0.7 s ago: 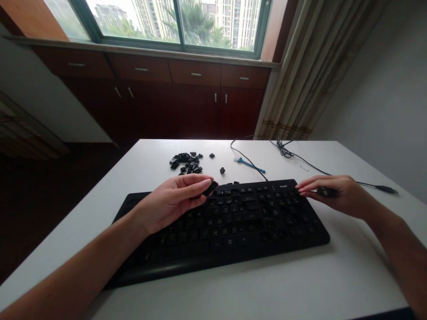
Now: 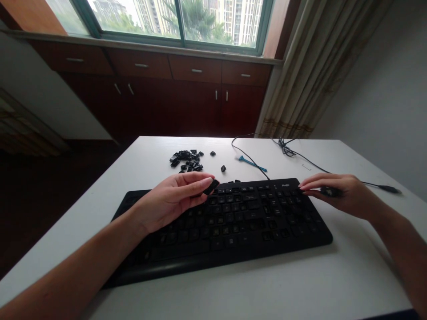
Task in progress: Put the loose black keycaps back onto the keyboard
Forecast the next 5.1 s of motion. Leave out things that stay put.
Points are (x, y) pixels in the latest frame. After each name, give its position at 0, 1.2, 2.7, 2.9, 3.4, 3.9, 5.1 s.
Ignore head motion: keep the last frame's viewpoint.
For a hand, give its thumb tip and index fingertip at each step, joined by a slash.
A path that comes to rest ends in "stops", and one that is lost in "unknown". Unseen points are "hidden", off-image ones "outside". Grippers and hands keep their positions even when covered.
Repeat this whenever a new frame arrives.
black keycap: (211, 187) (211, 187) (207, 187) (207, 188) (209, 189) (225, 205) (225, 221)
handful of black keycaps: (331, 191) (335, 188) (296, 189) (267, 208) (247, 213) (246, 217) (252, 238)
left hand: (207, 183)/(212, 178) (208, 182)/(213, 178) (204, 178)/(213, 178) (205, 178)/(213, 178) (205, 182)/(213, 175) (218, 204)/(226, 189) (208, 197)/(216, 189)
right hand: (310, 197)/(302, 191) (315, 192)/(311, 191) (277, 191)/(280, 189) (252, 208)/(248, 194) (234, 215)/(228, 207) (230, 217)/(228, 201) (237, 227)/(226, 220)

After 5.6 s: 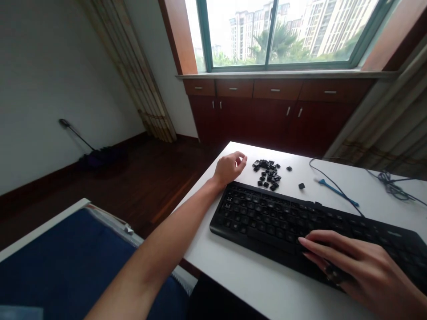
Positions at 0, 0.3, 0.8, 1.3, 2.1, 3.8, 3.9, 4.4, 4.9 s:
black keycap: (302, 244) (287, 234) (233, 194) (234, 195) (233, 196) hidden hidden hidden hidden
handful of black keycaps: (337, 274) (316, 259) (247, 199) (249, 201) (247, 202) (327, 203) (347, 219) (341, 219) (354, 234)
black keycap: hidden hidden hidden hidden hidden hidden hidden (306, 207) (315, 209)
left hand: (246, 159)/(245, 161) (246, 163)/(245, 163) (246, 165)/(246, 164) (246, 165)/(246, 165) (246, 163)/(246, 164) (246, 164)/(246, 164) (246, 164)/(246, 164) (256, 166)/(255, 166) (267, 178)/(269, 175)
right hand: (343, 261)/(307, 245) (317, 251)/(290, 238) (239, 198)/(234, 196) (250, 201)/(235, 197) (246, 201)/(236, 199) (301, 207)/(305, 209) (319, 223)/(312, 220) (312, 218)/(306, 206) (319, 221)/(318, 206)

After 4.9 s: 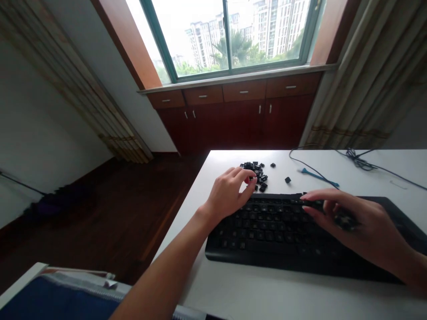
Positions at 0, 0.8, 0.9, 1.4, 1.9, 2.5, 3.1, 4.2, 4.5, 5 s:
handful of black keycaps: (345, 220) (342, 233) (338, 230) (358, 206) (334, 217) (327, 217) (271, 258) (269, 259) (250, 226) (261, 219)
black keycap: (306, 203) (298, 211) (296, 210) (314, 188) (302, 202) (299, 206) (243, 243) hidden hidden hidden
left hand: (255, 182)/(256, 178) (292, 220)/(297, 206) (291, 218)/(294, 206) (275, 195)/(277, 185) (240, 167)/(239, 164) (229, 164)/(227, 161) (236, 173)/(233, 168) (235, 174)/(235, 172) stops
right hand: (312, 214)/(308, 200) (307, 223)/(298, 204) (306, 223)/(298, 207) (325, 198)/(315, 187) (314, 215)/(303, 206) (311, 215)/(303, 206) (254, 252)/(243, 249) (242, 254)/(251, 256) (224, 214)/(256, 252) (231, 215)/(245, 229)

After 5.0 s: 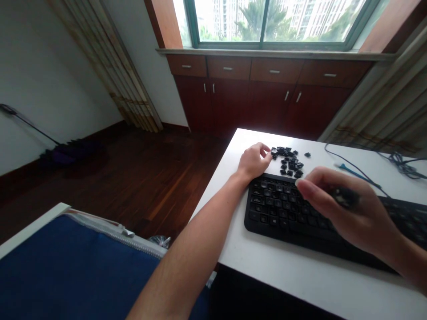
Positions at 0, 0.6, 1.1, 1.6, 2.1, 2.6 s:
handful of black keycaps: (346, 197) (314, 246) (326, 309) outside (305, 260) (322, 177)
right hand: (299, 189)/(312, 206) (302, 232)/(285, 225) (298, 287)/(284, 264) (280, 294)/(267, 267) (294, 251)/(286, 241) (306, 178)/(305, 174)

